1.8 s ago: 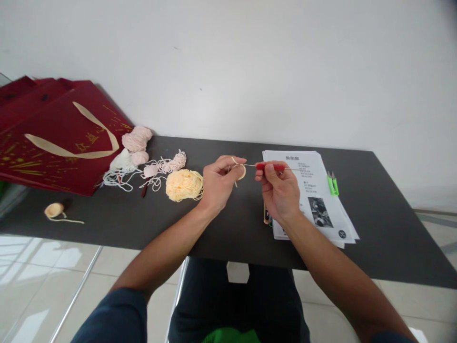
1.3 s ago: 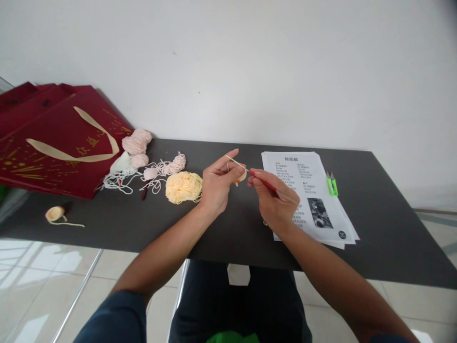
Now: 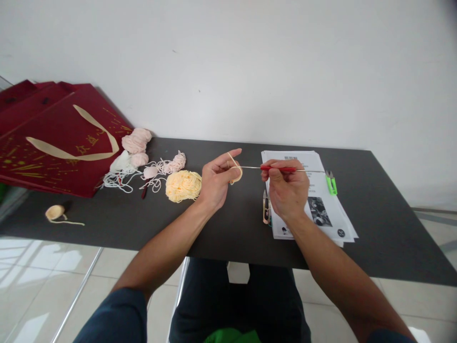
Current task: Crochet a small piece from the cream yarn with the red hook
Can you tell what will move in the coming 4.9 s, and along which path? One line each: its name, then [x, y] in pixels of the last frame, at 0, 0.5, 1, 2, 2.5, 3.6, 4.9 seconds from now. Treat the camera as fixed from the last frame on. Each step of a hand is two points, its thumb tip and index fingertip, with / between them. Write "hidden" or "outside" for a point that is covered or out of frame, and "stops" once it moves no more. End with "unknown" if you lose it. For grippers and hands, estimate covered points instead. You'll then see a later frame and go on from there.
red crochet hook: [278, 169] [277, 171] [266, 168] [263, 169] [276, 170] [260, 189] [282, 171]
left hand: [244, 170]/[241, 151] [236, 174]/[243, 163] [249, 172]/[247, 166] [250, 171]/[245, 155] [245, 170]/[240, 153] [241, 165]/[232, 152] [243, 173]/[245, 156]
right hand: [269, 167]/[274, 167] [269, 170]/[274, 170] [264, 165]/[263, 166] [261, 166]/[260, 167] [269, 168]/[274, 169] [250, 189]/[246, 182] [270, 170]/[277, 170]

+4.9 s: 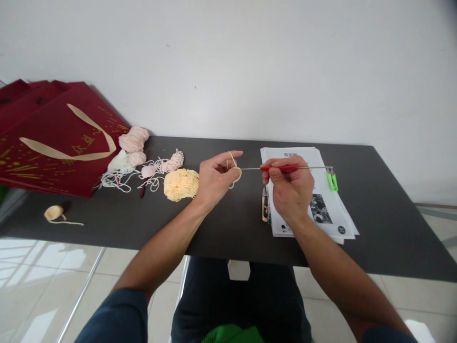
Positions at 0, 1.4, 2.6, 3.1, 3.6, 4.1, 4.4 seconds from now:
red crochet hook: [280, 168] [263, 174] [263, 180] [275, 165] [279, 167] [276, 168] [275, 167]
small cream crochet piece: [236, 174] [241, 172] [239, 168] [238, 171] [232, 173] [227, 176] [226, 175]
left hand: [241, 171]/[243, 153] [247, 166]/[242, 149] [243, 162]/[240, 147] [245, 167]/[240, 148] [239, 170]/[239, 150] [231, 175]/[241, 164] [232, 174]/[240, 165]
right hand: [268, 167]/[275, 167] [255, 175]/[255, 167] [252, 178]/[252, 171] [266, 165]/[272, 162] stops

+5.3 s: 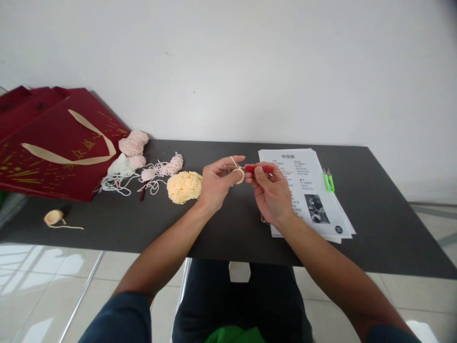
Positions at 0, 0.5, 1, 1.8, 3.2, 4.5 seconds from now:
red crochet hook: [259, 169] [252, 157] [262, 166] [284, 188] [216, 159] [279, 145]
small cream crochet piece: [238, 175] [229, 169] [235, 173] [252, 191] [188, 181] [247, 151]
left hand: [246, 172]/[244, 158] [236, 158]/[235, 160] [242, 162]/[242, 164] [261, 180]/[260, 181] [190, 167]/[191, 165] [258, 150]/[255, 144]
right hand: [257, 166]/[257, 166] [244, 178]/[247, 162] [237, 179]/[234, 175] [222, 191]/[223, 182] [270, 181]/[257, 188] [272, 145]/[271, 144]

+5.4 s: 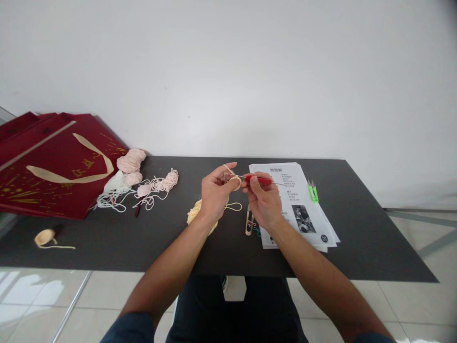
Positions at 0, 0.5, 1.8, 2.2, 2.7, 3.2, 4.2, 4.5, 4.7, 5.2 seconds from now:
red crochet hook: [258, 179] [261, 179] [263, 193] [259, 192] [254, 195] [268, 183] [261, 179] [260, 179] [258, 179] [253, 195]
left hand: [241, 179]/[236, 164] [239, 179]/[234, 164] [233, 177]/[227, 167] [230, 177]/[229, 170] [236, 175]/[230, 163] [239, 179]/[231, 163] [240, 180]/[237, 176] [239, 179]/[236, 170] [240, 179]/[232, 159] [237, 176]/[230, 161]
right hand: [252, 177]/[252, 177] [253, 179]/[257, 178] [249, 188]/[252, 187] [247, 190]/[248, 187] [242, 191]/[241, 187] [252, 182]/[259, 181] [253, 178]/[257, 178] [252, 177]/[255, 178] [250, 178]/[253, 178] [240, 193]/[242, 187]

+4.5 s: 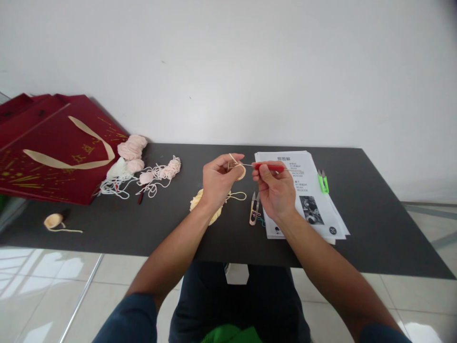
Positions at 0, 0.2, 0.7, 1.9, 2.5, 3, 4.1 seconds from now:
red crochet hook: [268, 167] [267, 167] [260, 184] [275, 170] [273, 167] [265, 167] [277, 169]
small cream crochet piece: [240, 171] [240, 171] [239, 169] [232, 175] [231, 174] [242, 173] [240, 171]
left hand: [246, 166]/[242, 156] [246, 166]/[238, 145] [244, 162]/[236, 147] [237, 174]/[242, 153] [238, 172]/[241, 161] [249, 169]/[248, 161] [246, 166]/[239, 151]
right hand: [259, 164]/[262, 165] [258, 165]/[261, 165] [246, 182]/[249, 174] [263, 170]/[270, 169] [266, 167]/[271, 166] [260, 166]/[262, 165] [266, 166]/[274, 167]

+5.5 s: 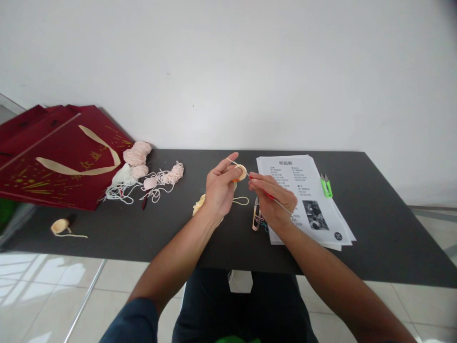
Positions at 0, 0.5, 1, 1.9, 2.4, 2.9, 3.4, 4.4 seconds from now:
red crochet hook: [263, 189] [278, 177] [282, 175] [283, 174] [271, 172] [268, 173] [267, 184] [280, 173]
small cream crochet piece: [241, 172] [244, 179] [240, 179] [239, 183] [246, 177] [245, 178] [243, 175] [240, 178]
left hand: [244, 168]/[238, 154] [249, 174]/[242, 156] [244, 177]/[245, 160] [246, 182]/[247, 168] [252, 174]/[247, 166] [252, 175]/[245, 157] [249, 170]/[240, 152] [246, 174]/[243, 153]
right hand: [251, 187]/[251, 183] [262, 175]/[269, 174] [267, 174]/[276, 174] [273, 172]/[281, 172] [263, 170]/[267, 169] [260, 171]/[264, 170] [256, 181]/[257, 174] [269, 174]/[276, 171]

